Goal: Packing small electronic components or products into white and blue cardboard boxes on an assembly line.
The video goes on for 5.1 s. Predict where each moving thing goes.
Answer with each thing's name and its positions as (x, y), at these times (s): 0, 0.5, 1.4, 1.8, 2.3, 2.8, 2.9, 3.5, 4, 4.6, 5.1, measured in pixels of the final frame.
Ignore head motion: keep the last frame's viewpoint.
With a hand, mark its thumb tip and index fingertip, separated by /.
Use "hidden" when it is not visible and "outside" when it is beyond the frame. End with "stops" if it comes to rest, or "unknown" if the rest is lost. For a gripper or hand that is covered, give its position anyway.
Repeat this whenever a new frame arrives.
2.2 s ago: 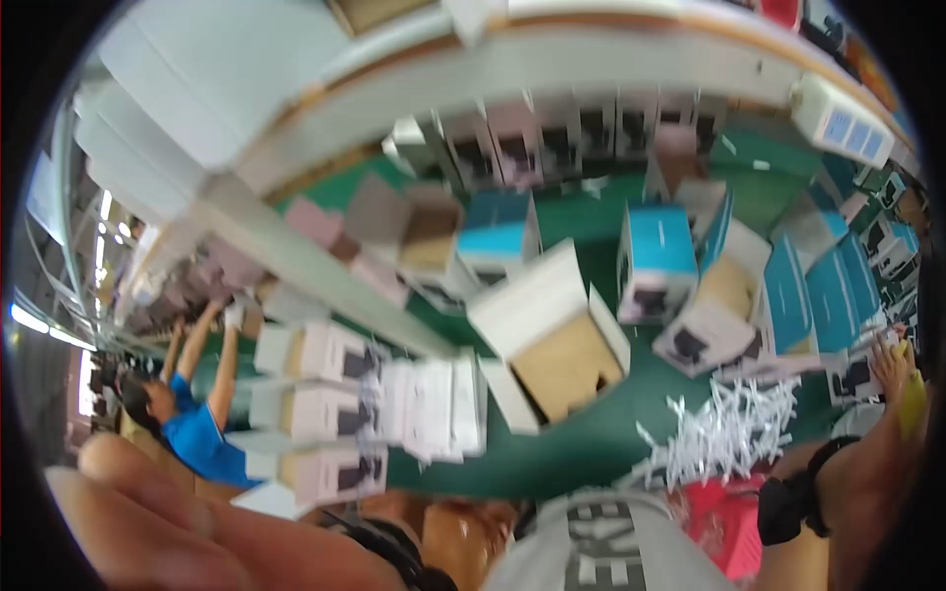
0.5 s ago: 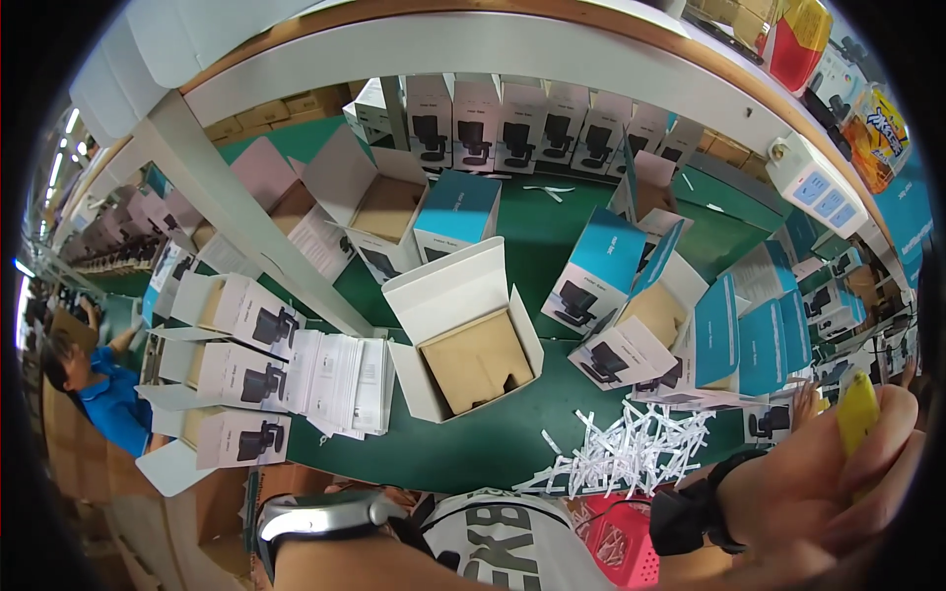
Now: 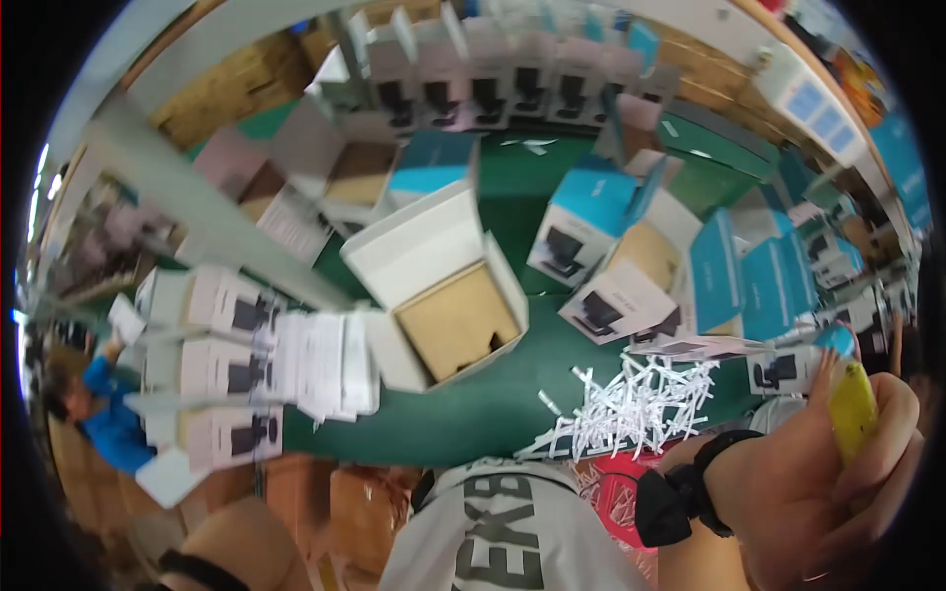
white product box with blue lid: (448, 313) (448, 313) (448, 313) (448, 313) (419, 344) (428, 341) (431, 342) (469, 357) (451, 341) (440, 353) (444, 364)
yellow utility knife: (853, 411) (819, 389) (556, 429) (552, 416) (542, 387) (530, 354) (529, 362) hidden hidden (438, 362) (508, 396)
white instruction leaflet: hidden hidden (286, 445) (351, 366) hidden hidden hidden hidden hidden hidden hidden
right hand: (798, 489)/(812, 460) (763, 462)/(769, 429) (533, 435)/(530, 426) (538, 418)/(530, 408) (504, 359)/(510, 340) (510, 352)/(516, 346) (507, 359)/(514, 352) (607, 401)/(608, 398) (453, 349)/(452, 344) (433, 366)/(437, 356) (566, 358)/(562, 335)

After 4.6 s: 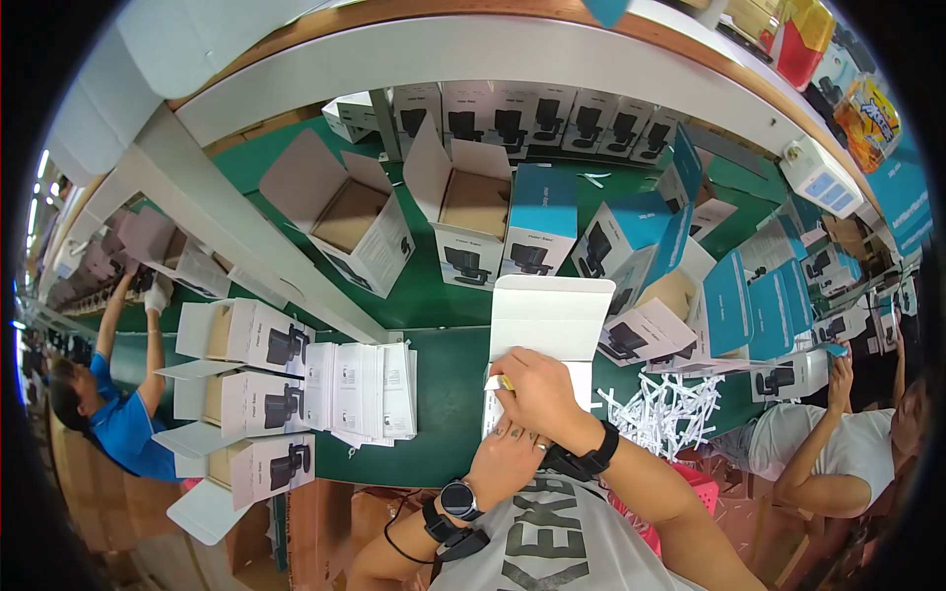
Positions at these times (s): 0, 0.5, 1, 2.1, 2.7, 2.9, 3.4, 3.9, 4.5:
white product box with blue lid: (542, 377) (536, 387) (556, 414) (537, 419) (554, 399) (552, 399) (556, 399) (551, 395) (541, 352)
yellow utility knife: (504, 383) (571, 411) (638, 437) (553, 444) hidden hidden hidden hidden hidden
left hand: (536, 454)/(548, 425) (532, 446)/(547, 410) (531, 461)/(532, 432) (528, 460)/(525, 431) (516, 447)/(510, 406) (507, 449)/(507, 405) (512, 453)/(520, 406) (531, 454)/(558, 400) (513, 395)/(494, 319)
right hand: (499, 386)/(504, 377) (616, 377)/(612, 357) (623, 435)/(612, 427) (544, 463)/(546, 448) (567, 449)/(574, 426) (566, 448)/(571, 427) (571, 451)/(573, 431) (564, 453)/(559, 438) (585, 390)/(579, 376)

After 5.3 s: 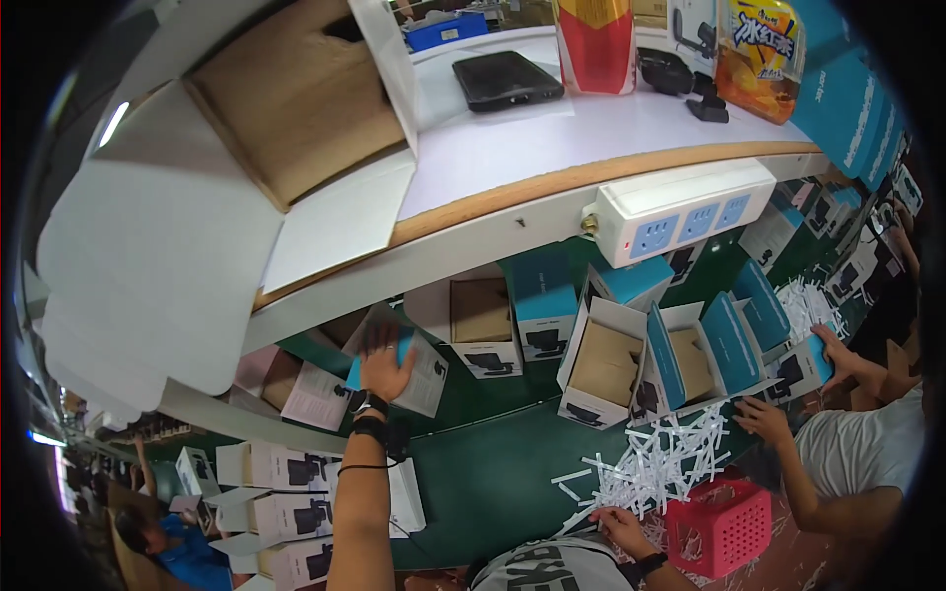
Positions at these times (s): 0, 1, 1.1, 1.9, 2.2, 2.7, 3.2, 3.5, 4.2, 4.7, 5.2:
white product box with blue lid: (480, 321) (456, 477) (467, 492) (498, 496) (498, 496) (498, 496) (498, 492) (500, 492) (504, 493) (508, 492) (485, 490)
yellow utility knife: hidden hidden hidden (597, 516) (587, 532) (592, 497) (570, 491) (575, 471) (572, 487) hidden hidden
white instruction leaflet: hidden hidden hidden (344, 499) (435, 548) hidden hidden hidden hidden hidden hidden
left hand: (419, 361)/(393, 332) (414, 524)/(433, 510) (410, 533)/(416, 515) (354, 523)/(356, 523) (452, 550)/(417, 515) (467, 539)/(423, 501) (533, 532)/(507, 488) unknown
right hand: (601, 514)/(592, 519) (561, 527)/(569, 493) (540, 524)/(549, 482) (583, 528)/(582, 508) (576, 537)/(573, 527) (572, 506)/(575, 497) (549, 497)/(555, 482) (561, 473)/(566, 464) (554, 502)/(563, 485) (566, 491)/(563, 477) (466, 497)/(467, 490)

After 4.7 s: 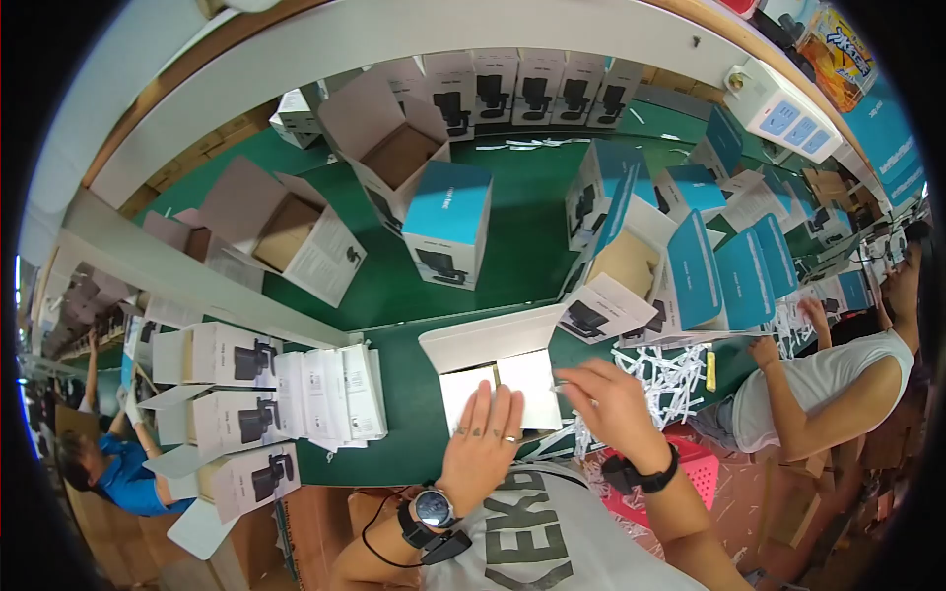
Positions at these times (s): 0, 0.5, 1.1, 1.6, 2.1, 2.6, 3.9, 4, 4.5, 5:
white product box with blue lid: (500, 387) (473, 381) (472, 384) (454, 380) (434, 417) (433, 423) (490, 389) stops
yellow utility knife: hidden hidden (481, 399) (553, 381) (458, 417) (431, 407) hidden hidden hidden hidden
left hand: (516, 444)/(517, 398) (498, 452)/(509, 423) (488, 454)/(500, 429) (478, 447)/(482, 405) (460, 449)/(456, 412) (462, 454)/(459, 415) (464, 440)/(457, 416) (459, 443)/(458, 419) (506, 446)/(531, 392) (499, 433)/(510, 368)
right hand: (564, 396)/(563, 378) (447, 387)/(452, 378) (478, 397)/(475, 384) (554, 354)/(548, 318) (448, 432)/(436, 405) (418, 423)/(417, 415) (540, 436)/(540, 416) (540, 439)/(541, 420) (528, 441)/(529, 427) (529, 431)/(531, 418)

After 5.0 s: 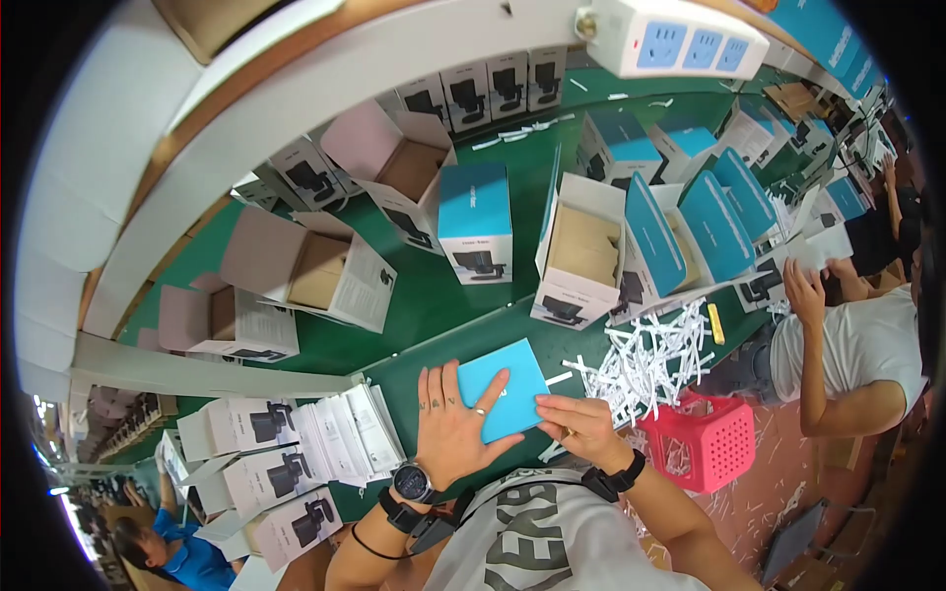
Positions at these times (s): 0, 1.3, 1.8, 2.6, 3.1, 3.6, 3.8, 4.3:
white product box with blue lid: (495, 393) (515, 202) (502, 213) stops
white product box with blue lid: (325, 275) (325, 275) (416, 326) (488, 383) (488, 383) (491, 398) (483, 390) (485, 392)
yellow utility knife: hidden hidden hidden (597, 446) (585, 432) (559, 388) (552, 392) (569, 372)
left hand: (515, 435)/(508, 373) (484, 240)/(470, 208) (424, 402)/(423, 388) (332, 449)/(325, 449) (447, 425)/(384, 396) (504, 444)/(456, 398) (528, 439)/(502, 390) (529, 444)/(508, 395)
right hand: (544, 426)/(542, 414) (608, 407)/(600, 408) (549, 429)/(549, 383) (583, 442)/(569, 436) (572, 438)/(559, 439) (530, 405)/(540, 370) (532, 401)/(539, 373) (555, 371)/(555, 360)

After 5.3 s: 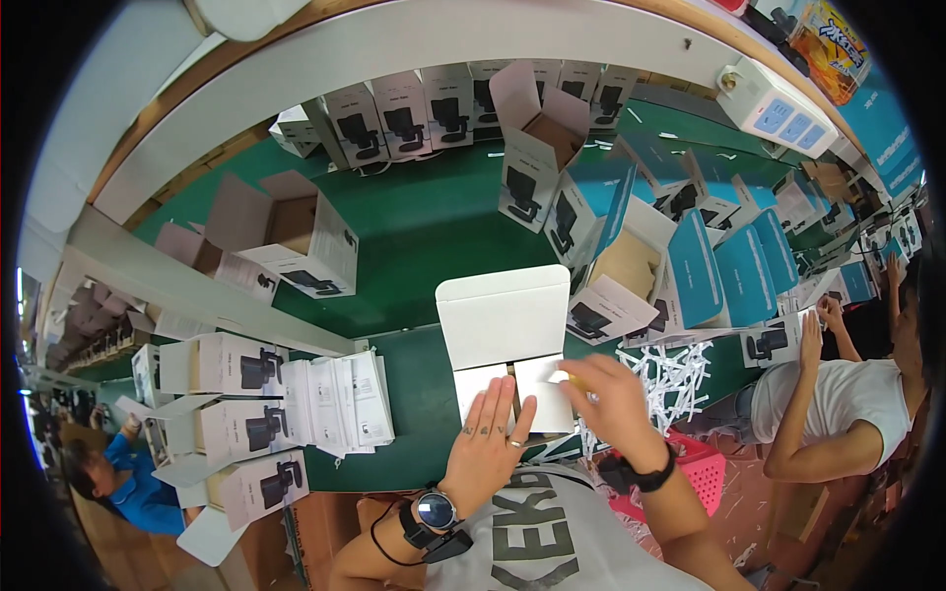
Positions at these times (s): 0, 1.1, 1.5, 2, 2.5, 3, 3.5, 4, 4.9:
white product box with blue lid: (511, 384) (501, 372) (494, 367) (496, 379) (485, 399) (471, 417) (463, 416) (471, 412) (484, 409)
yellow utility knife: (578, 384) (494, 390) (463, 391) (568, 378) (580, 396) (439, 416) (467, 428) (627, 400) (549, 466)
white tape backing strip: hidden (470, 394) (462, 389) (487, 362) (511, 336) stops
left hand: (526, 444)/(526, 402) (510, 440)/(517, 410) (507, 443)/(512, 417) (508, 437)/(512, 401) (504, 465)/(494, 418) (488, 457)/(482, 423) (486, 459)/(479, 423) (495, 457)/(462, 407) (464, 463)/(461, 436)
right hand: (563, 392)/(563, 371) (477, 378)/(476, 371) (453, 398)/(452, 386) (541, 377)/(546, 362) (556, 387)/(545, 366) (441, 424)/(430, 409) (451, 438)/(437, 426) (607, 436)/(608, 403) (534, 455)/(532, 433)

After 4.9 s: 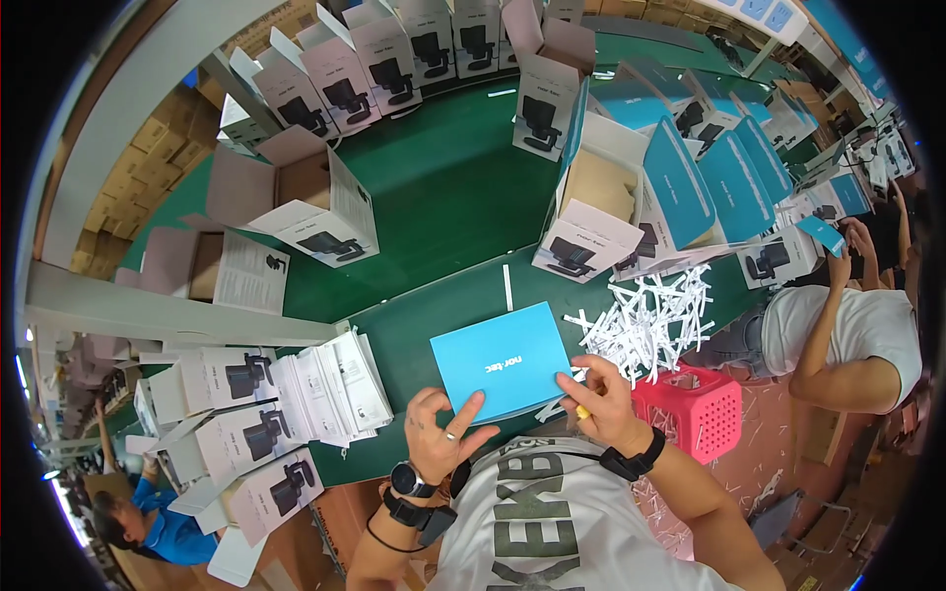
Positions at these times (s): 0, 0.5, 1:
left hand: (490, 428)/(484, 399) (541, 416)/(547, 355) (516, 407)/(524, 343)
right hand: (562, 403)/(559, 379) (551, 409)/(543, 396) (558, 396)/(554, 382)

